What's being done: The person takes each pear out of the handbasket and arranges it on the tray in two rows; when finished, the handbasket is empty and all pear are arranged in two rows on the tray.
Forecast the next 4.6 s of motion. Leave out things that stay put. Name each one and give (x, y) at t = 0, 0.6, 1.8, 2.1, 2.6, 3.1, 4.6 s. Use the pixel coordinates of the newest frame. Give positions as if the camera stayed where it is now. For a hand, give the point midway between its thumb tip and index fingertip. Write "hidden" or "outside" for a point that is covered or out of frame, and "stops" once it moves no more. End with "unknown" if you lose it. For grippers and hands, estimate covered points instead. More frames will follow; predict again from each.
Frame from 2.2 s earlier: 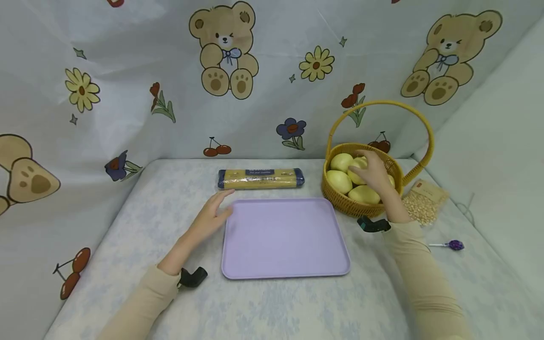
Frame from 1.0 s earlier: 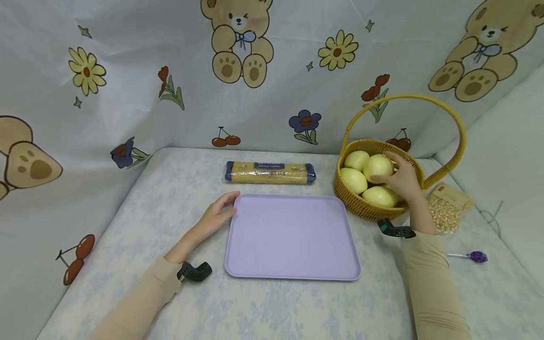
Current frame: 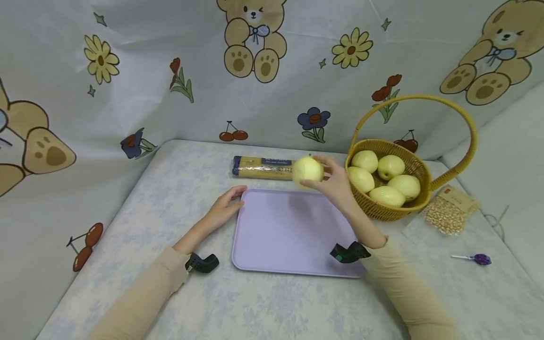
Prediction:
pale yellow pear: (308, 173) (269, 199) (266, 202) stops
right hand: (312, 169) (271, 196) (268, 197) (274, 192) (352, 161) (367, 170) (370, 167)

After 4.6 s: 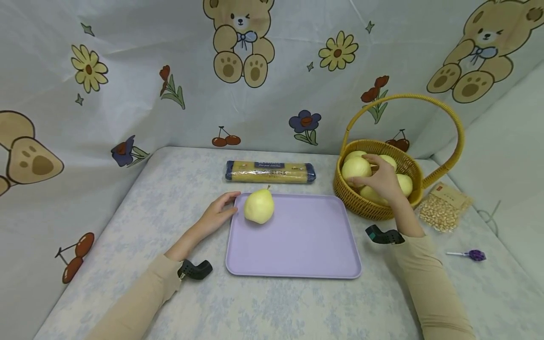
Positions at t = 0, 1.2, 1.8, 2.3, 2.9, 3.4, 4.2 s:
pale yellow pear: (356, 170) (295, 204) (293, 205) (288, 205) stops
right hand: (361, 166) (298, 200) (295, 201) (297, 199) (310, 188) (375, 176) (368, 185)

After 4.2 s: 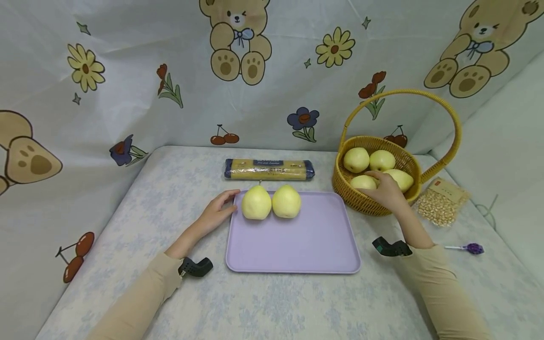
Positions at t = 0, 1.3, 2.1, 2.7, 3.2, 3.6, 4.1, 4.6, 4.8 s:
pale yellow pear: (366, 184) (365, 170) (323, 199) (319, 203) stops
pale yellow pear: (399, 179) (399, 179) (399, 179) (399, 179) (399, 179) (399, 179) (391, 181) (385, 182) (385, 182)
right hand: (366, 182) (367, 165) (322, 198) (317, 201) (318, 197) (360, 167) (395, 171) (390, 177) (388, 177)

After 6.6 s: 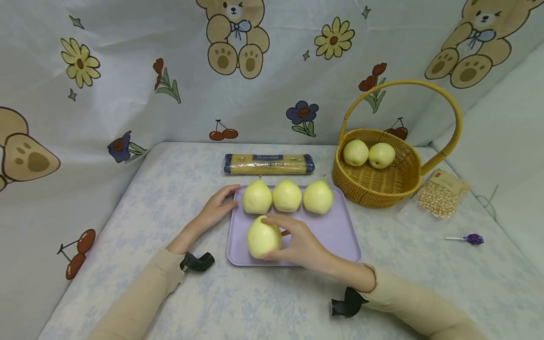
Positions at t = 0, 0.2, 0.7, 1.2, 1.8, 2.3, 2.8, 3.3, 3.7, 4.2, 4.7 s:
right hand: (266, 239) (260, 242) (255, 246) (257, 243) (266, 227) (331, 148) (359, 125) (362, 135) (358, 143) (356, 148) (354, 150)

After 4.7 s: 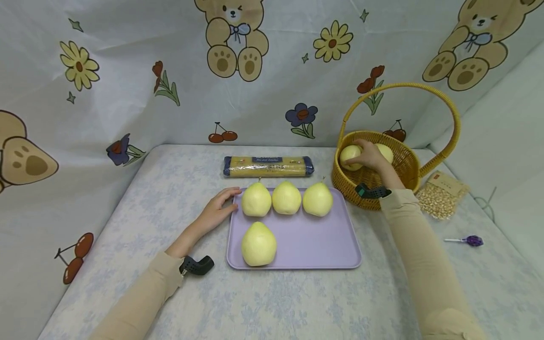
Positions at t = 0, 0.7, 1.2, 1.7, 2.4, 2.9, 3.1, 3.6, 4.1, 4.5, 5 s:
pale yellow pear: (351, 157) (357, 143) (359, 145) (326, 183) (296, 232) (295, 237) stops
right hand: (353, 152) (361, 136) (364, 138) (329, 181) (297, 233) (293, 238) (292, 239) (292, 236) (300, 223) (339, 161) (377, 128)

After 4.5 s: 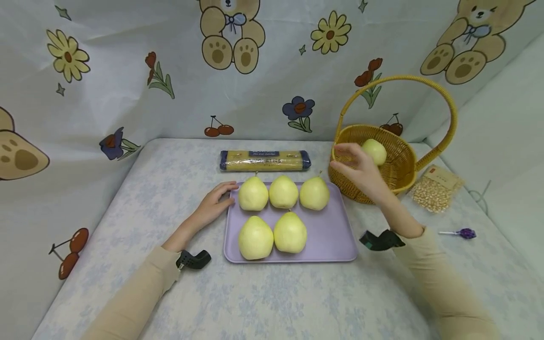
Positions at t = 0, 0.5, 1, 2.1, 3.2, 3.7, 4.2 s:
pale yellow pear: (374, 152) (374, 152) (374, 152) (374, 152) (377, 142) (368, 158) (337, 213)
right hand: (336, 156) (374, 122) (384, 132) (379, 145) (385, 136) (376, 153) (342, 204)

